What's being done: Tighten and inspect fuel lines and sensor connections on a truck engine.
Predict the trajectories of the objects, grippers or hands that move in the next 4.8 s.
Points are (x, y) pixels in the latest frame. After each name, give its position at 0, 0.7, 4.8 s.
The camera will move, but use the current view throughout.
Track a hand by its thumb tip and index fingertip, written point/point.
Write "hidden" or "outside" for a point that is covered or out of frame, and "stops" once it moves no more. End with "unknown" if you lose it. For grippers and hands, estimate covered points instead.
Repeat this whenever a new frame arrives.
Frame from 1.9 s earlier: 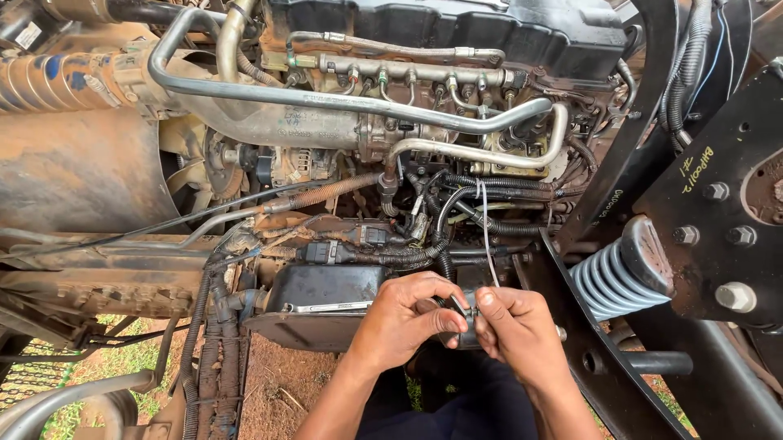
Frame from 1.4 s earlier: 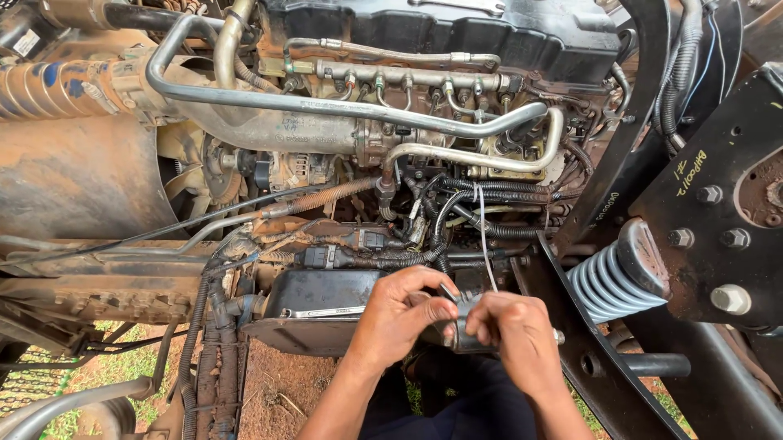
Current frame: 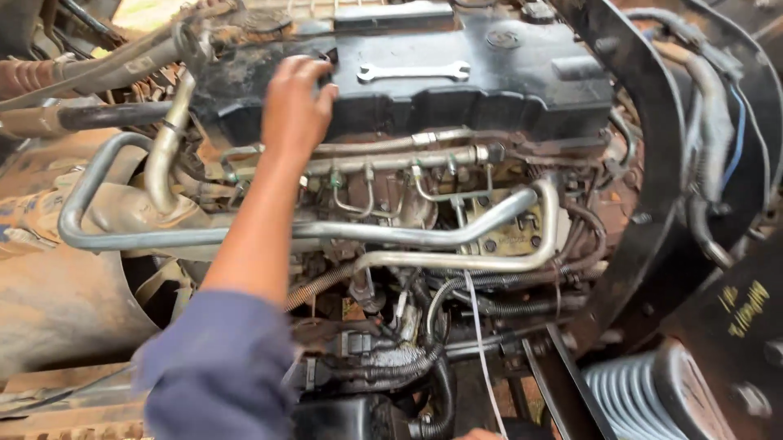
long white cable tie: (482, 352) (481, 375) (483, 362)
left hand: (333, 87)/(327, 65) outside outside/(538, 434)
right hand: (451, 435)/(446, 426) outside/(462, 431) unknown

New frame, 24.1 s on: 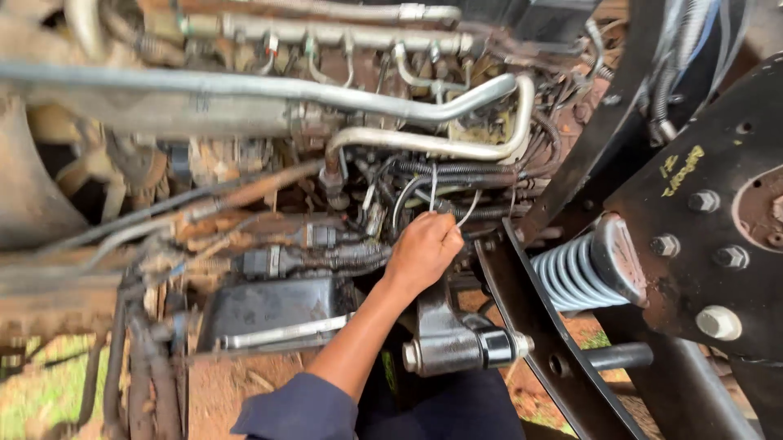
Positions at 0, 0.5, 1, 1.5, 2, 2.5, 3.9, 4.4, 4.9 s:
smartphone: hidden hidden (545, 290) (548, 334) (562, 402) outside hidden hidden hidden
long white cable tie: (433, 205) (431, 216) (426, 222) (428, 226) (430, 230) (419, 231) (423, 237) (428, 232) (439, 232)
left hand: (455, 231)/(447, 237) (446, 238)/(435, 246) (391, 286)/(390, 278) (391, 294)/(394, 282) (395, 292)/(395, 280) (389, 291)/(388, 280) (393, 295)/(389, 287) (393, 297)/(390, 288) (407, 305)/(402, 295)

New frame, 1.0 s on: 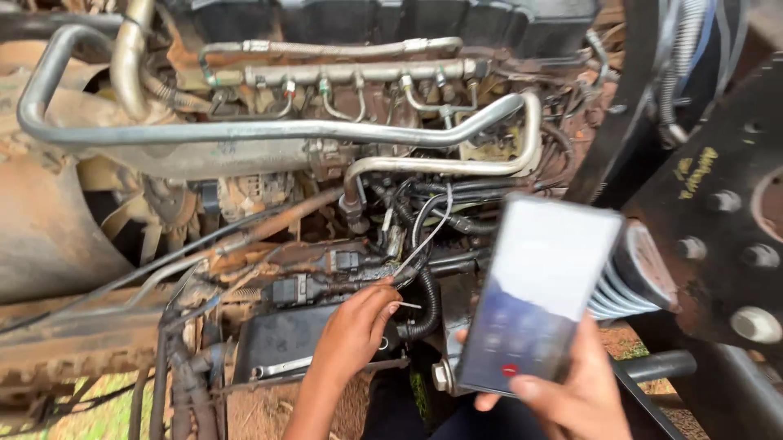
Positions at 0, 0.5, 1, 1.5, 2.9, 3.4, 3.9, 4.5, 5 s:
smartphone: (536, 297) (545, 340) (565, 408) outside hidden hidden hidden hidden hidden
long white cable tie: (428, 240) (430, 244) (434, 248) (422, 248) (426, 254) (431, 250) (441, 249) (454, 242) (454, 242)
left hand: (397, 303)/(397, 295) (399, 310)/(401, 299) (402, 309)/(403, 297) (396, 308)/(395, 297) (400, 312)/(397, 304) (400, 313)/(397, 305) (414, 321)/(410, 311) (460, 230)/(443, 196) (488, 247)/(429, 192)
right hand: (510, 376)/(528, 280) (570, 414)/(559, 301) (646, 417)/(544, 360) outside unknown

